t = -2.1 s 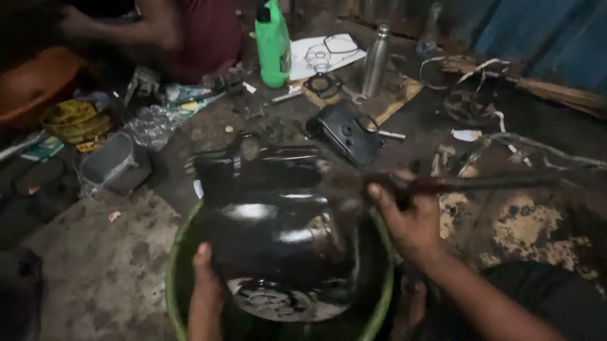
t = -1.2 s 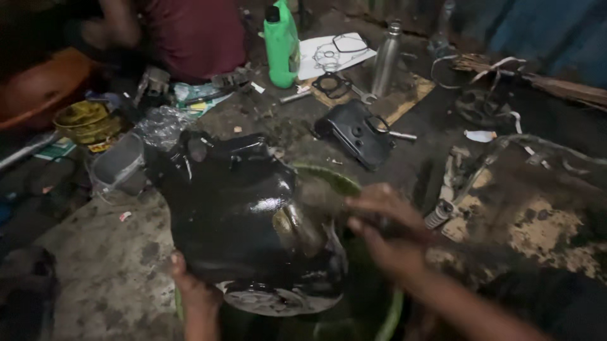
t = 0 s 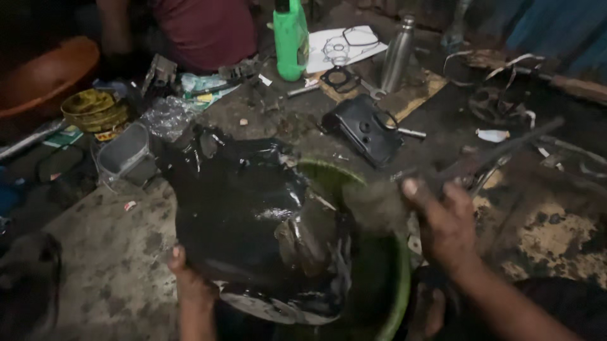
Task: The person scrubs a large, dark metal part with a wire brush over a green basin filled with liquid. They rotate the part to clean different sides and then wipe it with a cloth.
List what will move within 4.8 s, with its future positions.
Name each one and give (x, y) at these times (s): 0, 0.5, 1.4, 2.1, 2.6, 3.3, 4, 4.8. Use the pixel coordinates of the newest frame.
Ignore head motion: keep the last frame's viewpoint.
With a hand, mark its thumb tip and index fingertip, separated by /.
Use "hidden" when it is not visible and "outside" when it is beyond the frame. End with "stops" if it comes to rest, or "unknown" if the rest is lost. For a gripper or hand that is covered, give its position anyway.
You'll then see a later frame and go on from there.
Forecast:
black engine fan cover with round grille: (258, 227) (253, 224) (240, 215) (224, 205) (234, 214) (166, 205) (141, 207) (166, 213)
long-handled cleaning brush: (441, 178) (455, 162) (432, 206) (408, 258) (423, 200) (355, 223) (340, 242) (315, 244)
left hand: (177, 245)/(201, 225) (175, 248)/(196, 226) (157, 248)/(187, 218) (152, 248)/(180, 217) (163, 245)/(190, 218) (113, 285)/(117, 236) (98, 305)/(87, 263) (151, 274)/(113, 258)
right hand: (410, 201)/(405, 180) (413, 178)/(405, 176) (376, 202)/(375, 189) (359, 258)/(354, 240) (374, 214)/(380, 225) (338, 227)/(343, 216) (334, 255)/(321, 238) (328, 264)/(317, 247)

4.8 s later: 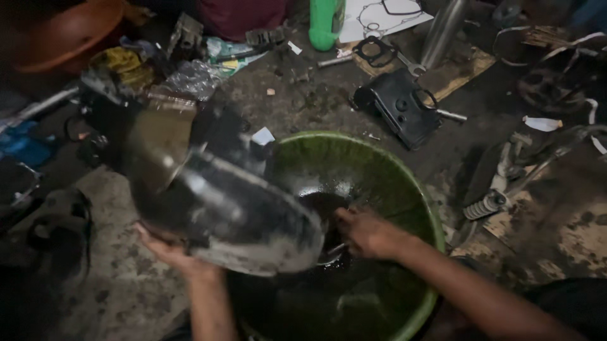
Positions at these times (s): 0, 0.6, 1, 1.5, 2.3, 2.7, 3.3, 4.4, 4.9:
black engine fan cover with round grille: (194, 180) (189, 196) (175, 202) (193, 186) (216, 181) (233, 175) (228, 169) (262, 189) (230, 177)
long-handled cleaning brush: (339, 225) (326, 187) (328, 183) (329, 173) (355, 170) (375, 181) (393, 179) (383, 184) (381, 228)
left hand: (179, 238)/(143, 219) (156, 226)/(166, 191) (143, 228)/(160, 189) (134, 239)/(151, 204) (145, 227)/(170, 191) (153, 219)/(178, 189) (171, 200)/(198, 181) (188, 196)/(215, 183) (153, 205)/(185, 183)
right hand: (350, 246)/(340, 228) (354, 200)/(360, 201) (351, 199)/(351, 202) (350, 195)/(346, 201) (353, 209)/(352, 179) (355, 196)/(361, 185) (361, 174)/(371, 157) (356, 195)/(345, 176) (368, 239)/(343, 236)

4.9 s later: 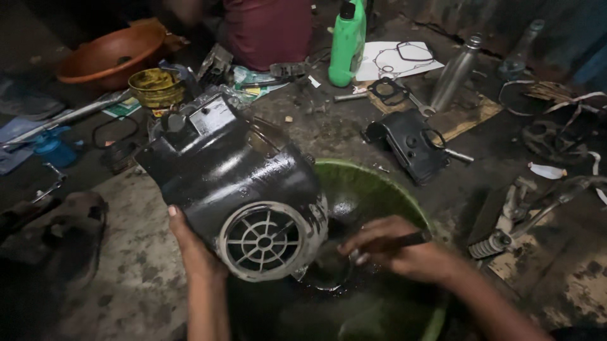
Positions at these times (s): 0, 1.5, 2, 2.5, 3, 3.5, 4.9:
black engine fan cover with round grille: (242, 189) (243, 193) (270, 201) (277, 217) (251, 202) (248, 193) (242, 187)
long-handled cleaning brush: (379, 246) (377, 248) (405, 225) (429, 203) (387, 211) (399, 203) (380, 231)
left hand: (171, 209)/(200, 192) (170, 220)/(197, 201) (191, 207)/(216, 192) (202, 208)/(231, 199) (183, 214)/(211, 199) (168, 223)/(197, 197) (177, 220)/(203, 189)
right hand: (366, 256)/(344, 251) (356, 246)/(337, 240) (368, 218)/(361, 208) (390, 202)/(386, 187) (362, 228)/(359, 215) (378, 224)/(371, 208) (371, 239)/(364, 224)

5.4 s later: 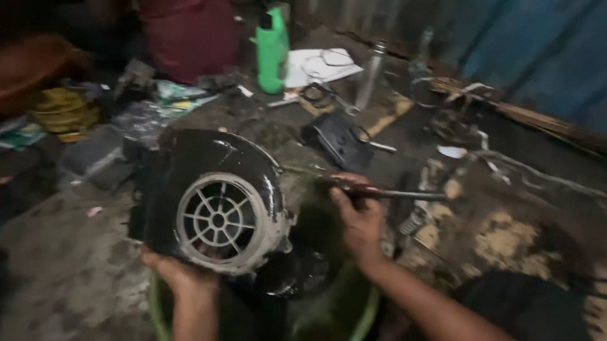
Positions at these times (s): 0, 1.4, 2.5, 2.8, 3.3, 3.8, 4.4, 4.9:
black engine fan cover with round grille: (213, 199) (208, 209) (226, 206) (200, 193) (185, 196) (172, 197) (178, 203) (155, 191)
long-handled cleaning brush: (360, 190) (375, 218) (370, 244) (349, 278) (396, 183) (393, 192) (373, 246) (342, 283)
left hand: (139, 242)/(173, 206) (134, 250)/(171, 219) (141, 250)/(177, 212) (126, 257)/(157, 215) (118, 268)/(153, 219) (109, 277)/(138, 225) (111, 273)/(136, 229) (94, 272)/(127, 228)
right hand: (334, 189)/(336, 179) (346, 217)/(347, 202) (342, 232)/(337, 219) (324, 271)/(323, 254) (356, 187)/(368, 176) (351, 194)/(360, 183) (343, 240)/(351, 227) (312, 283)/(311, 265)

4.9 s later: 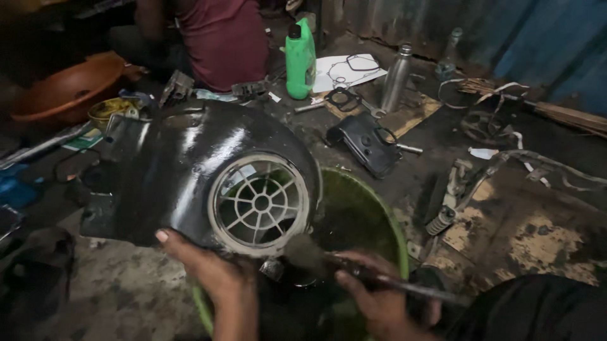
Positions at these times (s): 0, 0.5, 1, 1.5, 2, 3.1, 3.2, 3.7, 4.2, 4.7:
black engine fan cover with round grille: (207, 178) (228, 181) (239, 178) (240, 180) (236, 179) (226, 182) (229, 181) (252, 182) (269, 179) (292, 185)
long-handled cleaning brush: (370, 275) (361, 302) (363, 300) (354, 270) (355, 278) (342, 290) (367, 251) (398, 235) (399, 201) (383, 193)
left hand: (158, 239)/(181, 209) (167, 241)/(204, 202) (178, 237)/(212, 201) (180, 237)/(212, 202) (182, 236)/(209, 215) (190, 221)/(218, 206) (189, 224)/(219, 204) (220, 212)/(248, 204) (257, 210)/(262, 224) (289, 213)/(275, 220)
right hand: (340, 273)/(340, 256) (333, 300)/(327, 273) (329, 301)/(327, 271) (339, 271)/(335, 254) (340, 262)/(334, 249) (339, 277)/(326, 275) (357, 226)/(342, 223) (373, 235)/(366, 213) (360, 206)/(361, 195) (355, 204)/(358, 192)

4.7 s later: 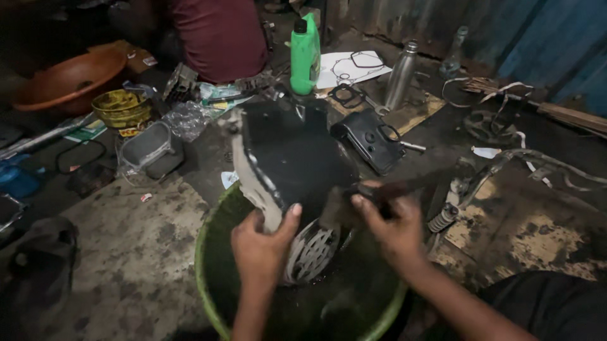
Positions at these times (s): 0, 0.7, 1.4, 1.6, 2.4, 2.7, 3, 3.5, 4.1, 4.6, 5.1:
black engine fan cover with round grille: (296, 180) (299, 174) (301, 178) (301, 175) (263, 175) (235, 167) (235, 162) (245, 187) (244, 187) (257, 175) (281, 143)
long-handled cleaning brush: (389, 191) (338, 286) (326, 307) (354, 269) (379, 241) (380, 241) (378, 247) (391, 234) (396, 218) (373, 275) (349, 263)
left hand: (293, 209)/(278, 215) (294, 204)/(279, 206) (288, 197)/(284, 206) (289, 200)/(286, 205) (277, 198)/(274, 201) (268, 201)/(259, 199) (265, 202)/(257, 199) (234, 209)/(253, 215) (218, 210)/(244, 204) (215, 210)/(235, 191) (276, 202)/(273, 197)
right hand: (360, 202)/(363, 189) (318, 273)/(313, 270) (312, 306)/(306, 310) (336, 256)/(333, 252) (351, 243)/(357, 227) (346, 241)/(355, 235) (344, 246)/(345, 233) (371, 235)/(366, 221) (373, 219)/(368, 202) (360, 263)/(363, 251) (351, 264)/(341, 247)

